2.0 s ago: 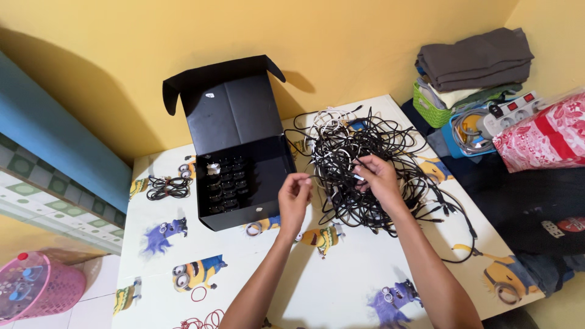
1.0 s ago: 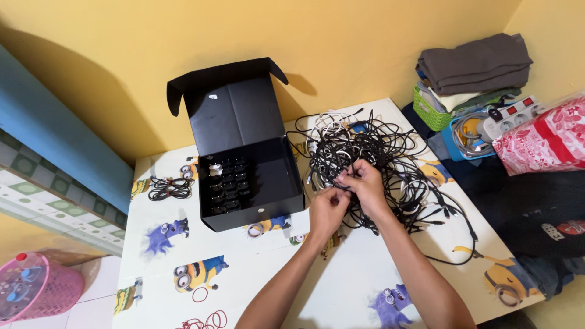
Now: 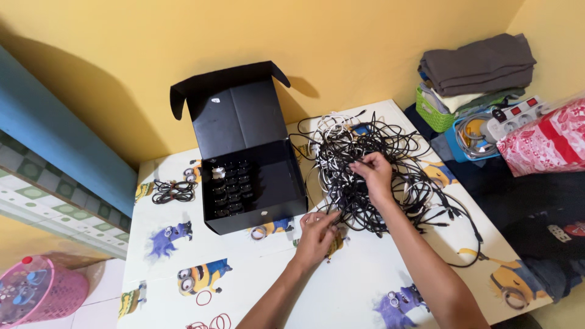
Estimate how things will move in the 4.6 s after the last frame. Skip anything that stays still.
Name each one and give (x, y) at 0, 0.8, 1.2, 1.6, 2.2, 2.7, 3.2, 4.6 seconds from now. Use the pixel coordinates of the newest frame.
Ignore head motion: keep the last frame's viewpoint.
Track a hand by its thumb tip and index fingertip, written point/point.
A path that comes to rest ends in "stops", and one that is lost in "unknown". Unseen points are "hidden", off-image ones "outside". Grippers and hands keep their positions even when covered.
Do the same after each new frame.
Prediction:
black USB cable: hidden (353, 177) (303, 205) (292, 209) (295, 207) (295, 223) (295, 225) (284, 226)
left hand: (333, 229)/(338, 214) (314, 209)/(306, 193) (279, 205)/(285, 196) (256, 208)/(260, 206) (275, 202)/(279, 197) (286, 219)/(282, 219) (259, 198)/(266, 192) (262, 195)/(277, 192)
right hand: (358, 164)/(364, 162) (358, 161)/(362, 158) (320, 190)/(319, 186) (316, 203)/(313, 203) (313, 213)/(306, 205) (308, 206)/(308, 215) (303, 211)/(298, 202) (287, 225)/(291, 216)

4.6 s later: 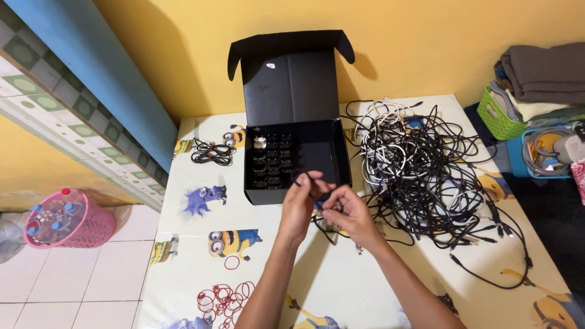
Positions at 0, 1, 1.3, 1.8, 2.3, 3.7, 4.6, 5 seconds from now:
black USB cable: (322, 212) (321, 228) (327, 228) (333, 223) (321, 214) (320, 207) (296, 189) (294, 202)
left hand: (305, 176)/(320, 176) (280, 172)/(289, 163) (298, 175)/(304, 162) (338, 202)/(339, 181) (311, 185)/(317, 168) (298, 178)/(296, 157) (290, 177)/(295, 154) (301, 179)/(308, 157)
right hand: (324, 212)/(329, 203) (333, 224)/(328, 219) (327, 214)/(328, 211) (324, 192)/(339, 185) (339, 189)/(339, 180) (345, 213)/(339, 212) (360, 197)/(357, 185) (323, 202)/(324, 195)

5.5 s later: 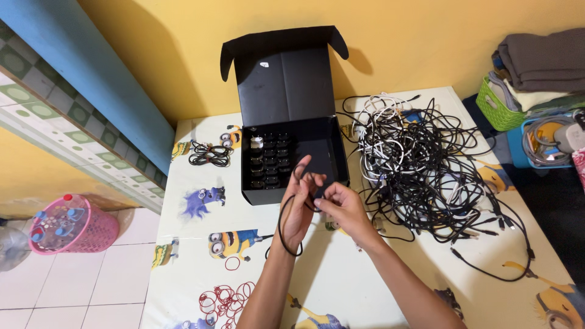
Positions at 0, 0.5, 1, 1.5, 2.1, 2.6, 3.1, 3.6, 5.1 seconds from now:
black USB cable: (292, 206) (287, 208) (313, 212) (337, 214) (328, 190) (328, 187) (325, 192) (316, 201) (291, 193)
left hand: (304, 180)/(310, 158) (286, 173)/(294, 167) (301, 178)/(311, 171) (303, 176)/(314, 166) (283, 173)/(282, 172) (295, 175)/(302, 171) (300, 175)/(312, 164) (299, 175)/(309, 162) (251, 173)/(261, 175)
right hand: (319, 201)/(325, 203) (300, 259)/(307, 247) (340, 196)/(338, 196) (343, 187)/(341, 190) (378, 174)/(372, 176) (374, 167)/(368, 169) (359, 175)/(354, 177) (340, 193)/(336, 199) (336, 204)/(336, 201)

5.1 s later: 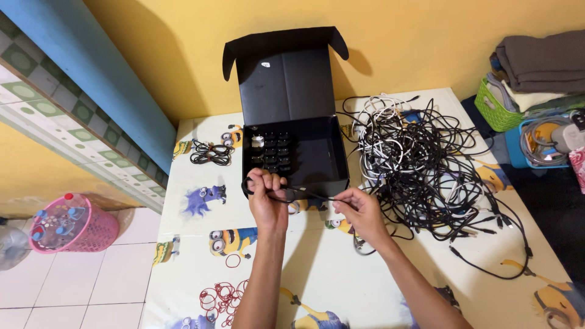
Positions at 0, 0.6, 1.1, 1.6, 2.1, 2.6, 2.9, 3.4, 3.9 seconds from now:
black USB cable: (291, 193) (286, 195) (311, 202) (317, 202) (318, 201) (321, 206) (317, 198) (305, 192) (304, 196)
left hand: (251, 173)/(261, 174) (258, 176)/(270, 176) (297, 174)/(322, 179) (315, 184)/(326, 176) (326, 189)/(336, 182) (321, 184)/(331, 193) (308, 177)/(327, 174) (276, 174)/(297, 173) (281, 177)/(296, 178)
right hand: (336, 204)/(336, 201) (337, 212)/(337, 213) (320, 206)/(324, 203) (332, 196)/(337, 186) (342, 182)/(343, 177) (336, 182)/(331, 179) (332, 181)/(334, 175) (317, 203)/(322, 197) (313, 202)/(312, 194)

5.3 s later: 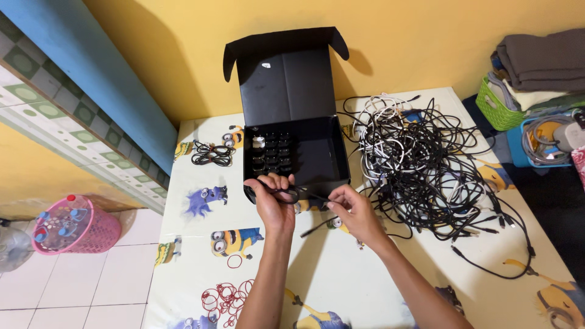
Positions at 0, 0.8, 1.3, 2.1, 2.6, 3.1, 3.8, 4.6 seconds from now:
black USB cable: (285, 195) (285, 193) (295, 191) (310, 207) (309, 194) (295, 189) (293, 190) (301, 192)
left hand: (243, 182)/(270, 187) (248, 177)/(273, 183) (267, 172)/(287, 181) (300, 176)/(325, 179) (288, 174)/(319, 174) (271, 173)/(292, 178) (284, 174)/(294, 181) (289, 176)/(303, 186)
right hand: (329, 205)/(332, 201) (334, 224)/(328, 219) (331, 213)/(333, 210) (311, 201)/(308, 190) (317, 187)/(318, 183) (318, 197)/(321, 188) (321, 199)/(320, 197) (321, 200)/(326, 201)

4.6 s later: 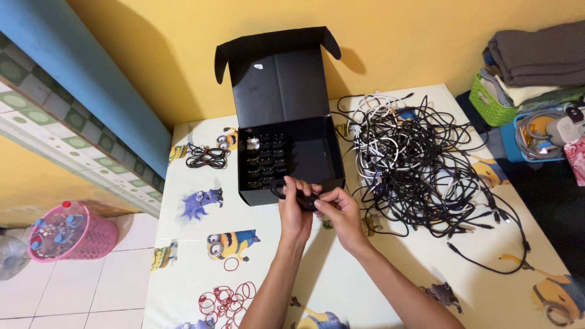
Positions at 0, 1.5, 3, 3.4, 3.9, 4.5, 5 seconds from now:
black USB cable: (297, 195) (315, 170) (314, 171) (322, 175) (326, 180) (228, 177) (239, 173)
black cable: hidden hidden (406, 161) (424, 143) (347, 173) (314, 162) (317, 175)
left hand: (285, 179)/(299, 189) (322, 157)/(328, 165) (327, 161)/(332, 161) (337, 167)/(342, 165) (341, 175)/(340, 171) (242, 167)/(243, 170) (256, 164)/(238, 151)
right hand: (317, 202)/(322, 203) (411, 136)/(408, 136) (405, 159)/(410, 158) (431, 137)/(428, 138) (367, 160)/(361, 159) (380, 143)/(374, 140) (373, 161)/(370, 160)

